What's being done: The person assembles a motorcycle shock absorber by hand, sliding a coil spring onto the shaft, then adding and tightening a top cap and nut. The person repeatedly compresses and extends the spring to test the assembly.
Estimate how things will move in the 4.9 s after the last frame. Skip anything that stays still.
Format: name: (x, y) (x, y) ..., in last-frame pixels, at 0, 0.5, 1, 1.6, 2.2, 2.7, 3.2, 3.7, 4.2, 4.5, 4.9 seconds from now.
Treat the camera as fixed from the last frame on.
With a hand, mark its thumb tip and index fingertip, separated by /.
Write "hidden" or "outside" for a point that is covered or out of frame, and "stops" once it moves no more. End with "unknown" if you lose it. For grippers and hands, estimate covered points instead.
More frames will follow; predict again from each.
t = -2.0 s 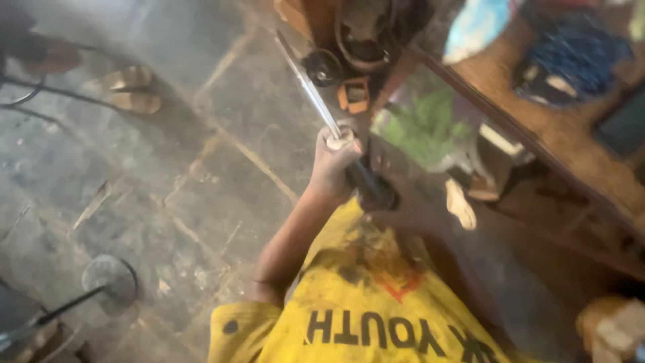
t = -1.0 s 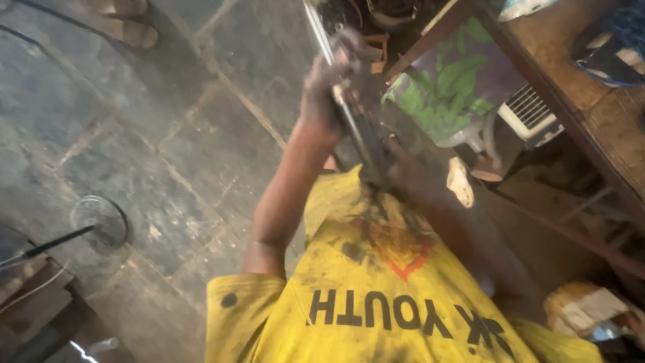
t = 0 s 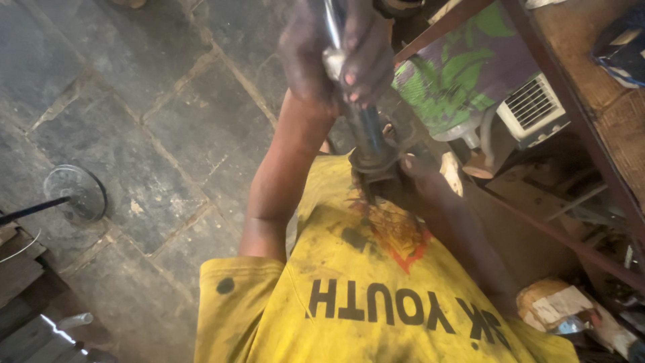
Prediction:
shock absorber damper with chrome shaft: (358, 111) (339, 107) (348, 148) (371, 110) (405, 136) (433, 143) (446, 158) (463, 173) (476, 191) (487, 196) (491, 197)
orange rubber bump stop: hidden outside outside outside outside (639, 239) (625, 219) (644, 230) (550, 215) (569, 224) (625, 242)
left hand: outside/(344, 51) (276, 42)/(327, 52) (295, 91)/(330, 74) (403, 150)/(403, 128) (407, 161)/(416, 148) (436, 168)/(438, 141) (447, 182)/(451, 153) (455, 192)/(469, 167) (469, 217)/(488, 197) (485, 221)/(504, 200) (479, 219)/(502, 201)
right hand: (410, 156)/(368, 145) (350, 168)/(357, 107) (348, 171)/(342, 140) (366, 158)/(372, 120) outside (609, 241)/(630, 226) (597, 219)/(612, 200) (598, 230)/(624, 201) (505, 215)/(535, 189) (522, 224)/(551, 195) (573, 249)/(578, 209)

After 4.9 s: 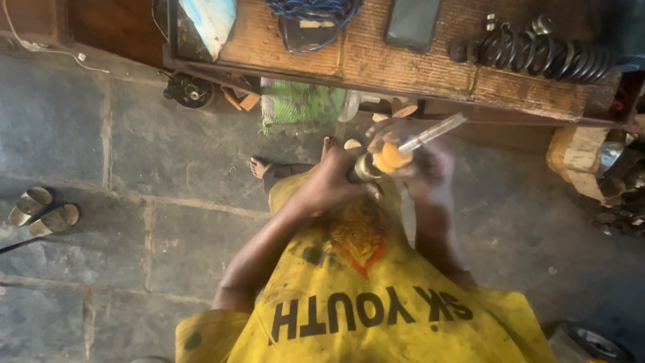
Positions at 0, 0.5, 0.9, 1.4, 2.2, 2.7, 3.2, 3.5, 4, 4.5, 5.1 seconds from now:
shock absorber damper with chrome shaft: (367, 167) (368, 168) (360, 134) (374, 132) (349, 160) (368, 168) (370, 176) (361, 169) (348, 151) (317, 144) (313, 132)
orange rubber bump stop: (393, 155) (406, 149) (393, 87) (413, 77) (471, 95) (429, 141) (426, 159) (416, 152) (383, 120) (339, 104) (333, 88)
left hand: (373, 189)/(378, 163) (374, 189)/(377, 164) (370, 148)/(374, 128) (376, 140)/(384, 141) (345, 181)/(352, 147) (363, 192)/(378, 168) (368, 203)/(387, 163) (361, 197)/(374, 156) (352, 170)/(358, 139) (328, 157)/(325, 147) (326, 142)/(325, 131)
right hand: (399, 176)/(386, 143) (419, 167)/(418, 113) (408, 110)/(407, 74) (423, 97)/(406, 69) (477, 109)/(466, 76) (419, 163)/(417, 125) (411, 186)/(412, 138) (419, 166)/(404, 130) (457, 82)/(433, 78) (512, 78)/(540, 32) (588, 70)/(605, 65)

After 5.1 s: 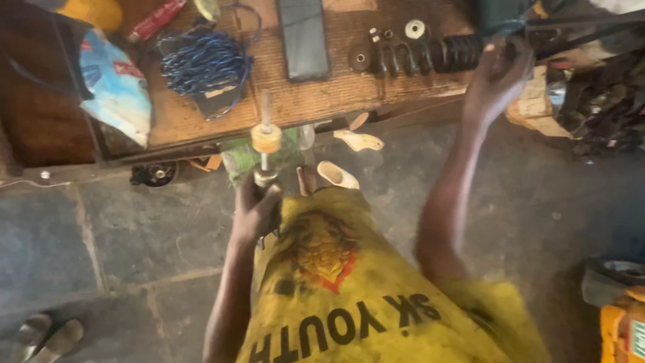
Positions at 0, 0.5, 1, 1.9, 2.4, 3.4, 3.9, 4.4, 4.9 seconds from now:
shock absorber damper with chrome shaft: (265, 178) (263, 172) (273, 172) (302, 182) (314, 180) (312, 151) (309, 162) (300, 171) (302, 182)
orange rubber bump stop: (265, 138) (262, 131) (273, 130) (320, 155) (336, 137) hidden hidden hidden hidden
black coil spring: (438, 55) (429, 42) (446, 13) (333, 121) (287, 147) (283, 163) (276, 173) (265, 168) (282, 175)
left hand: (280, 183)/(276, 174) (277, 181)/(274, 172) (286, 180)/(288, 171) (321, 203)/(305, 161) (341, 207)/(295, 137) (255, 155)/(288, 118) (301, 118)/(303, 95) (302, 114)/(294, 94) (284, 171)/(313, 142)
right hand: (494, 47)/(507, 38) (471, 33)/(492, 23) (434, 7)/outside (435, 87)/(393, 26) (389, 106)/(343, 67) (332, 147)/(311, 132) (305, 174)/(307, 143) (307, 238)/(293, 211) (317, 253)/(299, 239)

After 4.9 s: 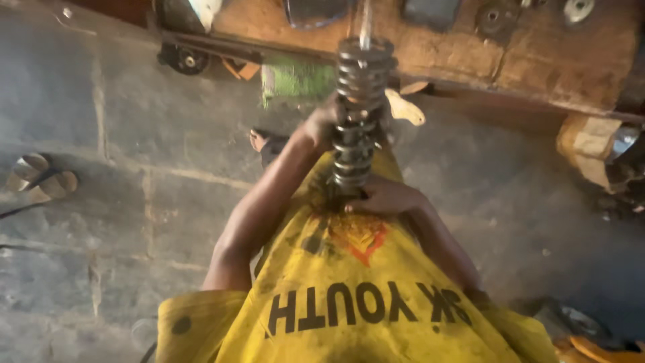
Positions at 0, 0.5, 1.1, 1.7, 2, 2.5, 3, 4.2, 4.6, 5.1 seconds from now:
shock absorber damper with chrome shaft: (356, 133) (366, 143) (362, 134) (366, 144) (369, 147) (374, 151) (375, 151) (375, 154) stops
black coil spring: (359, 116) (373, 129) (368, 120) (370, 133) (374, 135) (380, 140) (381, 141) (383, 144) stops
round metal top cap: (577, 9) (577, 9) outside outside outside outside outside (436, 79) (426, 80) (430, 90)
left hand: (350, 113)/(384, 93) (343, 148)/(377, 110) (354, 155)/(378, 115) (341, 149)/(372, 118) (347, 161)/(375, 122) (352, 171)/(382, 132) (354, 172)/(385, 131) (357, 173)/(388, 129) (356, 173)/(385, 128) (359, 182)/(391, 134)
right hand: (343, 211)/(325, 190) (519, 49)/(554, 20) (573, 4)/outside (542, 47)/outside (430, 72)/(440, 5) (463, 70)/(467, 8) (465, 80)/(461, 24) (436, 129)/(428, 72) (433, 116)/(425, 82) (432, 126)/(425, 102)

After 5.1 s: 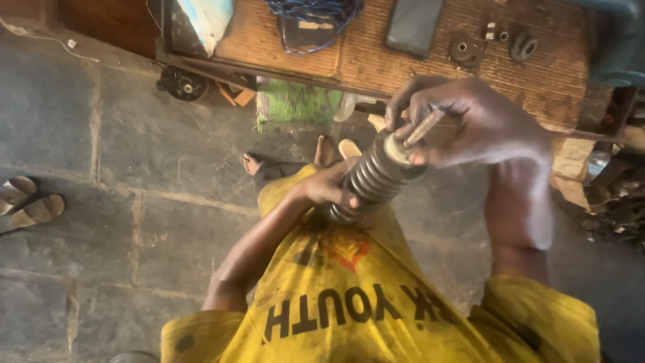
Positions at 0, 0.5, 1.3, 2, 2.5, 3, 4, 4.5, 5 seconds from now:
shock absorber damper with chrome shaft: (371, 184) (374, 181) (329, 178) (337, 171) (340, 170) (365, 176) (369, 178) (350, 174) (347, 170)
black coil spring: (377, 175) (380, 172) (328, 171) (337, 165) (340, 164) (368, 171) (373, 173) (351, 170) (347, 166)
round metal top cap: (399, 149) (400, 147) (327, 136) (343, 123) (346, 123) (386, 134) (393, 143) (359, 138) (353, 133)
dark rubber bushing: (523, 46) (523, 46) (523, 46) (523, 46) (559, 40) (489, 122) (378, 163) (369, 125) (366, 118)
long silver nut: (491, 31) (491, 31) (479, 31) (525, 73) hidden hidden (570, 26) (570, 26) (554, 25)
left hand: (355, 208)/(385, 162) (351, 202)/(381, 154) (309, 199)/(339, 167) (319, 189)/(353, 157) (321, 191)/(359, 158) (348, 200)/(378, 156) (349, 202)/(378, 151) (334, 198)/(363, 160) (331, 192)/(359, 159)
right hand: (417, 161)/(409, 141) (445, 144)/(418, 86) (488, 34)/(488, 9) (531, 70)/(547, 61) (528, 41)/(546, 17) (474, 107)/(461, 88) (403, 144)/(406, 79) (628, 26)/outside (585, 32)/(587, 4)

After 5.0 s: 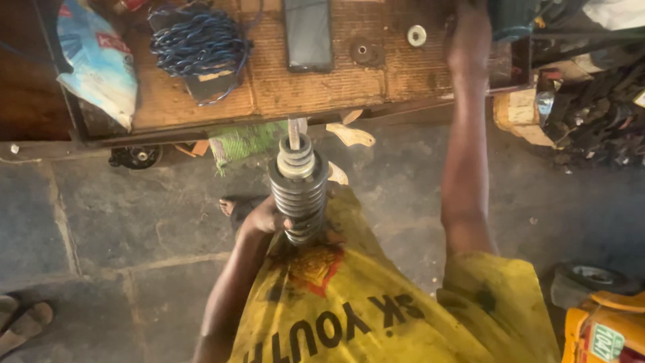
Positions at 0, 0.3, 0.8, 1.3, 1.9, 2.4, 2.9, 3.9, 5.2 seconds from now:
shock absorber damper with chrome shaft: (300, 200) (305, 195) (316, 198) (322, 194) (319, 192) (316, 191) (324, 186) (326, 189) (327, 184)
black coil spring: (299, 196) (305, 191) (317, 194) (324, 190) (319, 188) (316, 187) (325, 181) stops
round metal top cap: (295, 164) (307, 156) (323, 161) (333, 158) (324, 153) (319, 150) (330, 144) (337, 148) (336, 145)
dark rubber bushing: (295, 150) (310, 141) (328, 143) (339, 140) (330, 136) (324, 133) (334, 127) (343, 130) (340, 125)
long silver nut: (420, 30) (413, 32) (299, 137) (342, 118) (286, 140) (269, 146) (275, 146) (308, 134) (280, 143)
left hand: (289, 225)/(311, 185) (294, 226)/(317, 177) (303, 229)/(325, 179) (306, 229)/(326, 171) (305, 223)/(322, 168) (301, 222)/(319, 166) (312, 213)/(321, 170) (316, 222)/(332, 191) (318, 215)/(320, 174)
right hand: (468, 18)/outside (412, 38)/(418, 30) (317, 130)/(300, 117) (347, 136)/(327, 118) (302, 140)/(274, 87) (305, 150)/(274, 97) (298, 132)/(262, 84) (321, 115)/(291, 83) (295, 142)/(262, 79)

